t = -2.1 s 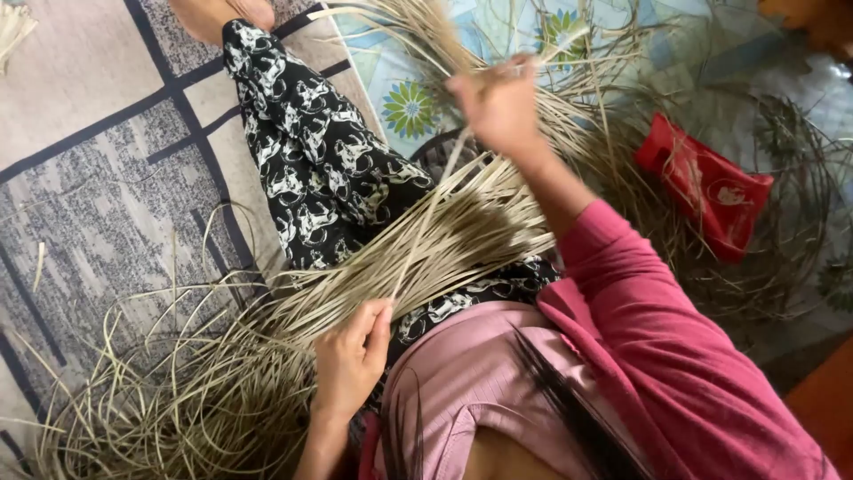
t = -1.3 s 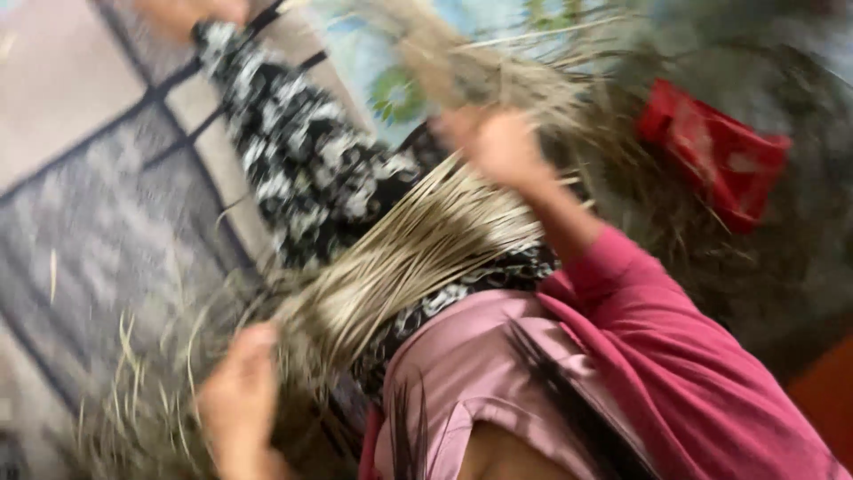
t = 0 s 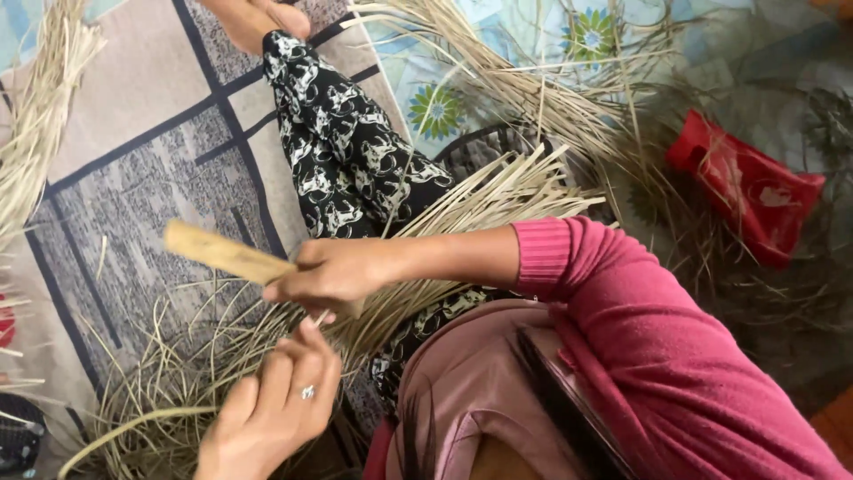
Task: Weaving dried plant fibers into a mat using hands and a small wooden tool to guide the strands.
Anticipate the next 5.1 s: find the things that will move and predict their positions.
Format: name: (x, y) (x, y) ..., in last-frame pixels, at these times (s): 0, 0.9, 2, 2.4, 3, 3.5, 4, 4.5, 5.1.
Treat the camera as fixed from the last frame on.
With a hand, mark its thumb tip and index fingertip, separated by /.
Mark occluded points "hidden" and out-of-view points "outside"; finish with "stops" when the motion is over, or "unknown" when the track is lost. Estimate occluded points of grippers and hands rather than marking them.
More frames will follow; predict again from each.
flat wooden stick: (237, 259) (420, 96) (438, 116) (447, 97) (368, 217) (471, 107) (547, 67) (417, 205) (517, 122)
single dried fiber strand: (317, 321) (338, 284) (419, 260) (325, 307) (406, 260) (428, 215) (477, 180) (447, 237) (423, 264)
right hand: (276, 294)/(313, 313) (441, 135)/(452, 142) (433, 136)/(431, 117) (445, 141)/(479, 165) (388, 237)/(405, 235) (462, 151)/(495, 183) (512, 113)/(507, 145) (438, 222)/(460, 221) (527, 155)/(534, 174)

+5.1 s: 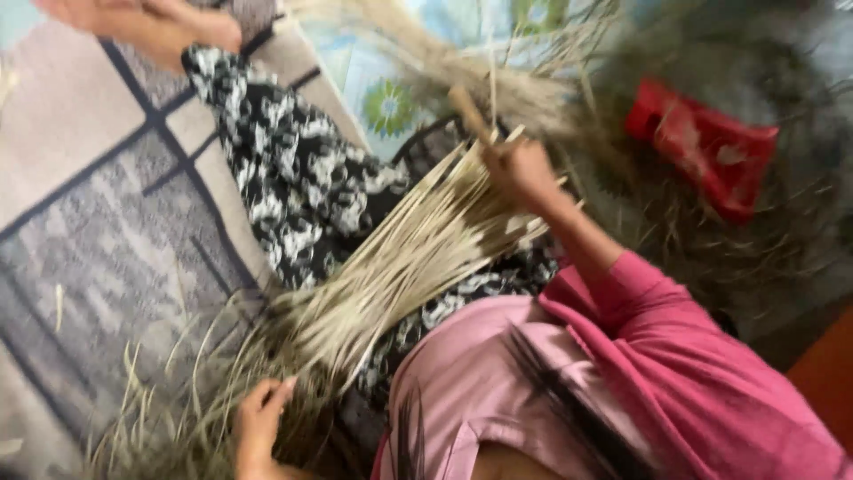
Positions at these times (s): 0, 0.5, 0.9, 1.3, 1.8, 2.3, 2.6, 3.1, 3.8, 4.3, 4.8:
flat wooden stick: (475, 123) (443, 135) (408, 171) (437, 163) (418, 144) (403, 138) (408, 116) (525, 43) outside (485, 15) outside
single dried fiber strand: hidden hidden hidden hidden hidden hidden hidden hidden (603, 74) (444, 86) (486, 45)
left hand: (284, 390)/(286, 395) (365, 261)/(344, 231) (385, 291)/(368, 266) (403, 270)/(401, 260) (286, 123)/(245, 115) (342, 152)/(330, 140) (389, 130)/(389, 137) (419, 165)/(419, 181) (452, 156)/(439, 165) (436, 119)/(442, 121) (403, 107)/(413, 100)
right hand: (487, 156)/(496, 174) (460, 166)/(460, 164) (422, 202)/(446, 207) (449, 190)/(464, 193) (420, 179)/(420, 201) (410, 171)/(407, 197) (414, 149)/(416, 173) (505, 75)/(521, 79) (602, 23)/(602, 28) (462, 48)/(462, 55) outside

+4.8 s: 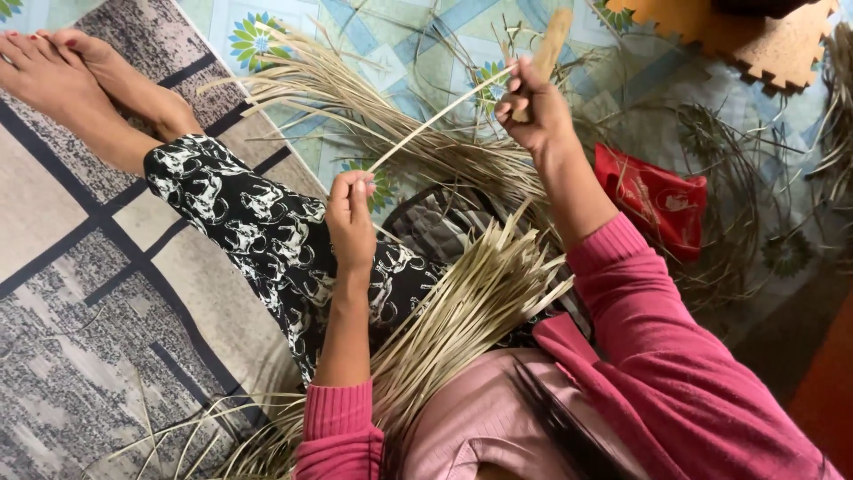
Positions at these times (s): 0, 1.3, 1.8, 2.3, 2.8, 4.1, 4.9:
flat wooden stick: (545, 60) (687, 8) (302, 263) (305, 273) (314, 301) (435, 124) (349, 293)
single dried fiber strand: (437, 117) (489, 115) (408, 166) (402, 193) (393, 190) (415, 265) (434, 216)
left hand: (363, 184)/(372, 176) (307, 222)/(311, 220) (340, 266)/(353, 263) (365, 313)/(378, 293) (385, 323)/(392, 323) (406, 328)/(421, 319) (401, 325)/(410, 310)
right hand: (528, 55)/(517, 62) (612, 17)/(610, 27) (331, 278)/(336, 253) (341, 285)/(362, 272) (349, 317)/(380, 303) (444, 122)/(405, 153) (369, 309)/(395, 292)

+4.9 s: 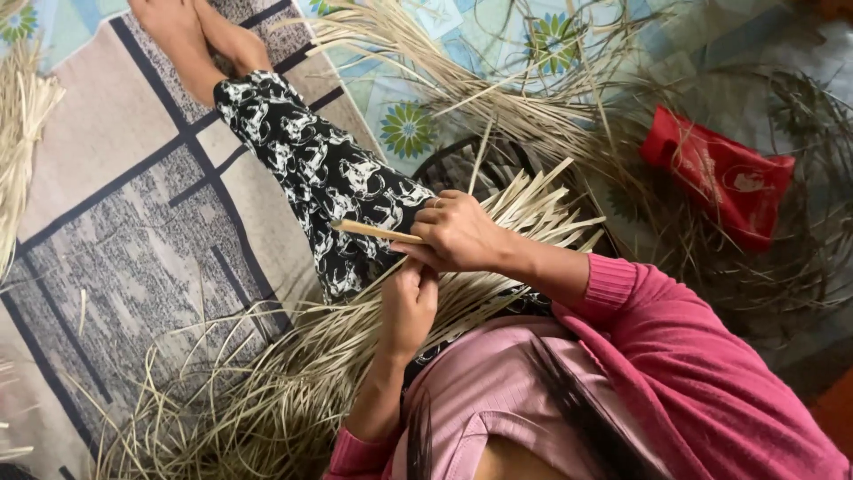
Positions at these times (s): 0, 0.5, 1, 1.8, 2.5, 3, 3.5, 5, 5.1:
flat wooden stick: (384, 233) (427, 106) (413, 224) (383, 185) (464, 67) (343, 227) (369, 158) (402, 234) (395, 291)
single dried fiber strand: (475, 173) (457, 245) (426, 259) (410, 241) (403, 262) (376, 265) (421, 254) stops
left hand: (428, 272)/(440, 261) (449, 314)/(463, 314) (406, 277)/(429, 277) (431, 263)/(418, 245) (320, 429)/(327, 414) (392, 282)/(375, 267) (419, 290)/(428, 295) (405, 275)/(419, 268) (395, 269)/(416, 257)
right hand: (399, 250)/(427, 241) (435, 129)/(452, 129) (426, 216)/(420, 212) (406, 218)/(417, 219) (449, 91)/(458, 40) (362, 249)/(396, 255) (373, 177)/(364, 148) (424, 205)/(423, 210) (402, 268)/(406, 266)

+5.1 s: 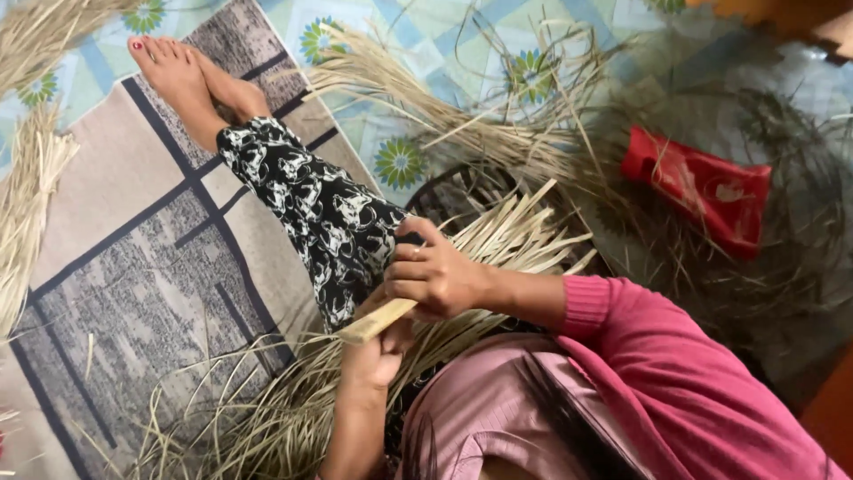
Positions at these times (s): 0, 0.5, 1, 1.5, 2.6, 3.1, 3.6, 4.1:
flat wooden stick: (382, 316) (406, 153) (410, 149) (365, 222) (390, 213) (409, 137) (429, 124) (352, 260)
single dried fiber strand: (404, 280) (404, 268) (364, 257) (412, 280) (411, 276) (424, 265) (409, 251) (388, 299)
left hand: (385, 296)/(405, 284) (379, 331)/(393, 337) (317, 300)/(286, 278) (415, 292)/(422, 301) (410, 302)/(411, 295) (405, 342)/(413, 336) (377, 304)/(372, 300) (405, 299)/(404, 311)
right hand: (388, 294)/(392, 292) (403, 167)/(410, 160) (420, 184)/(440, 210) (372, 241)/(396, 238) (408, 218)/(399, 198) (422, 150)/(425, 165) (443, 154)/(447, 169) (373, 283)/(404, 281)

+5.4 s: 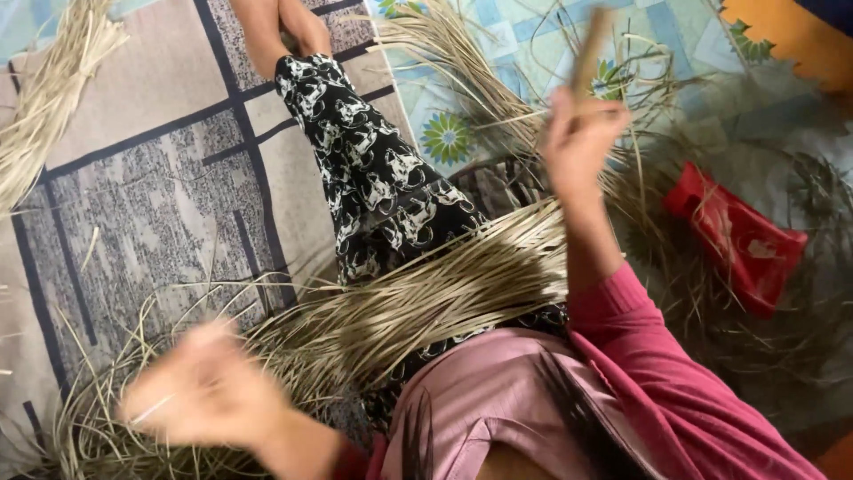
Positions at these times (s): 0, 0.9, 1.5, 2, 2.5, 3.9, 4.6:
flat wooden stick: (586, 67) (542, 111) (529, 180) (618, 126) (492, 101) (456, 85) (451, 85)
single dried fiber strand: (360, 273) (328, 284) (362, 318) hidden hidden hidden hidden
left hand: (195, 361)/(187, 368) (65, 439)/(59, 472) (130, 464)/(134, 464) (89, 395)/(71, 382) (478, 278)/(470, 241) (449, 161)/(448, 179) (451, 151)/(453, 164)
right hand: (561, 95)/(550, 121) (563, 184)/(529, 185) (530, 209)/(547, 222) (599, 147)/(581, 158) (486, 131)/(480, 151) (474, 104)/(484, 97) (463, 112)/(469, 108)

